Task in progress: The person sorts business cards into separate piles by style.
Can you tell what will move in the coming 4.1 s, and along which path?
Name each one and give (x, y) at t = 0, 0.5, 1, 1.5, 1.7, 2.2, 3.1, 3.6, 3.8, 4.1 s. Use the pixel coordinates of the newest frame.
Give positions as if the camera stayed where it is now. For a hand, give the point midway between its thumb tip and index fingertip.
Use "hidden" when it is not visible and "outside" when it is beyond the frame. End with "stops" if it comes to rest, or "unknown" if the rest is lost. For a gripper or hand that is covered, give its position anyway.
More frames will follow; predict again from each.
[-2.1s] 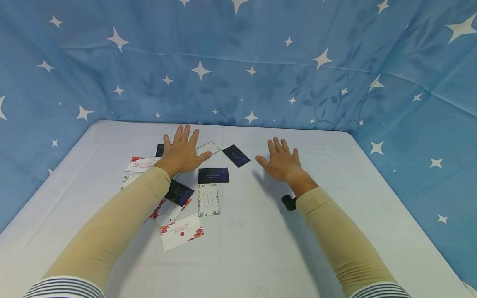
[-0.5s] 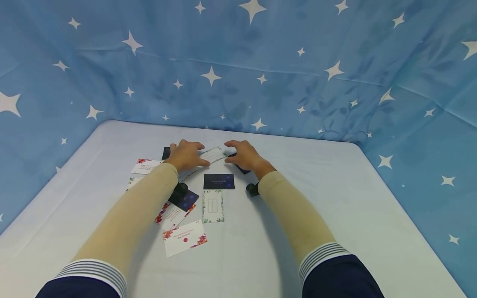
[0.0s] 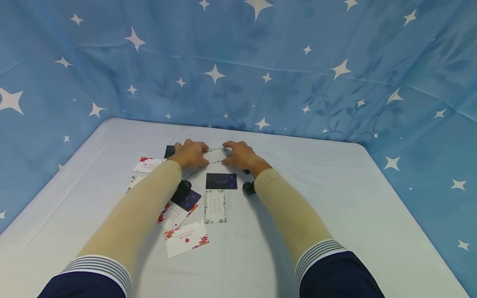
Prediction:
left hand: (212, 155) (212, 155) (211, 155) (210, 153) (209, 151) (210, 148) (188, 166) (189, 172) (188, 171) (186, 169)
right hand: (226, 153) (226, 155) (228, 155) (227, 154) (227, 153) (227, 150) (199, 170) (204, 167) stops

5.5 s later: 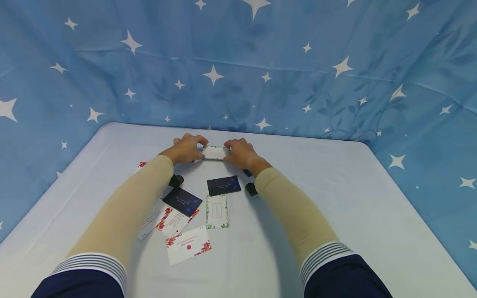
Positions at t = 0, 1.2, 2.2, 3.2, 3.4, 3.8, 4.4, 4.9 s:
white business card with green leaf border: (217, 211) (217, 211) (214, 211) (214, 212) (215, 213) (218, 213) (219, 211) (219, 189)
left hand: (209, 150) (211, 155) (218, 212) (207, 216) (208, 216) (212, 217) (214, 212) (212, 189)
right hand: (226, 151) (224, 156) (231, 218) (230, 211) (230, 211) (231, 212) (231, 210) (234, 189)

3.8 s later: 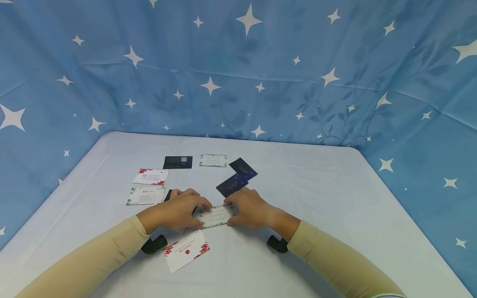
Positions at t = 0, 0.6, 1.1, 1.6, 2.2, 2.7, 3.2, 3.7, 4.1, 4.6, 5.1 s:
white business card with green leaf border: (215, 216) (217, 214) (217, 193) (213, 164) (212, 158) stops
left hand: (210, 219) (212, 215) (210, 193) (208, 164) (208, 158) (206, 159) (214, 150) (227, 172) (231, 188) (230, 188) (223, 191)
right hand: (228, 214) (229, 212) (231, 192) (226, 164) (225, 158) (225, 159) (225, 146) (240, 172) (241, 181) (237, 184) (232, 187)

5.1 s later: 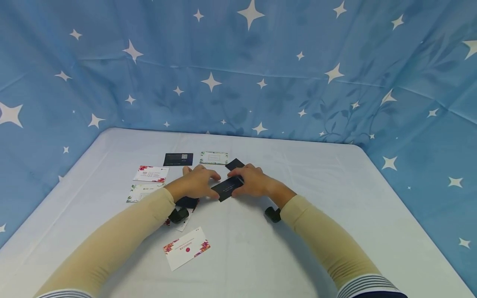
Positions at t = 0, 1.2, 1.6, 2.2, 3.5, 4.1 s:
white business card with green leaf border: hidden (146, 192) (147, 192) (146, 191) (174, 171) (208, 158)
left hand: (223, 189) (146, 188) (143, 194) (142, 194) (171, 170) (204, 158)
right hand: (233, 185) (178, 188) (166, 190) (160, 190) (191, 169) (221, 157)

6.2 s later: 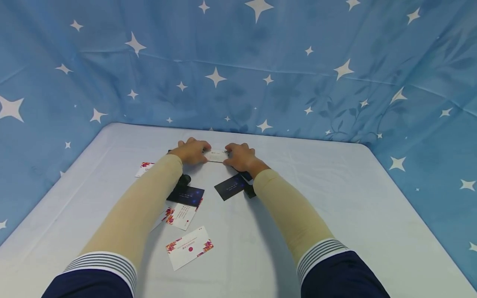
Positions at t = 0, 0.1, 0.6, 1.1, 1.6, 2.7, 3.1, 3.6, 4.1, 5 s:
dark navy business card: (245, 175) (245, 175) (245, 175) (247, 168) (249, 169) (249, 159) stops
left hand: (212, 155) (211, 155) (222, 156) (242, 164) (242, 166) (243, 158) (242, 158) (244, 156) (237, 182) (231, 186)
right hand: (228, 154) (227, 154) (237, 155) (252, 171) (258, 169) (259, 158) (259, 158) (258, 159) (250, 181) (251, 183)

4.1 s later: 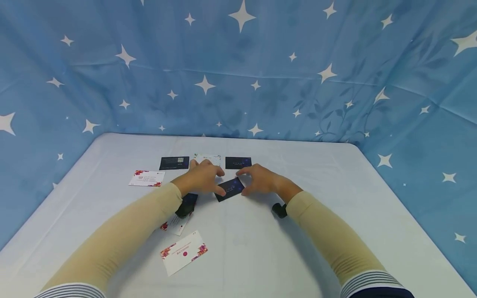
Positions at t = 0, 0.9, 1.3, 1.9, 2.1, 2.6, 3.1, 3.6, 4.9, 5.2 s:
dark navy business card: (230, 189) (229, 188) (238, 168) (239, 163) stops
left hand: (229, 185) (223, 189) (232, 168) (234, 161) (233, 161) (232, 162) (232, 162) (213, 156) (174, 161) (177, 158)
right hand: (242, 183) (243, 186) (252, 168) (253, 162) (252, 162) (252, 163) (251, 162) (241, 162) (188, 161) (191, 159)

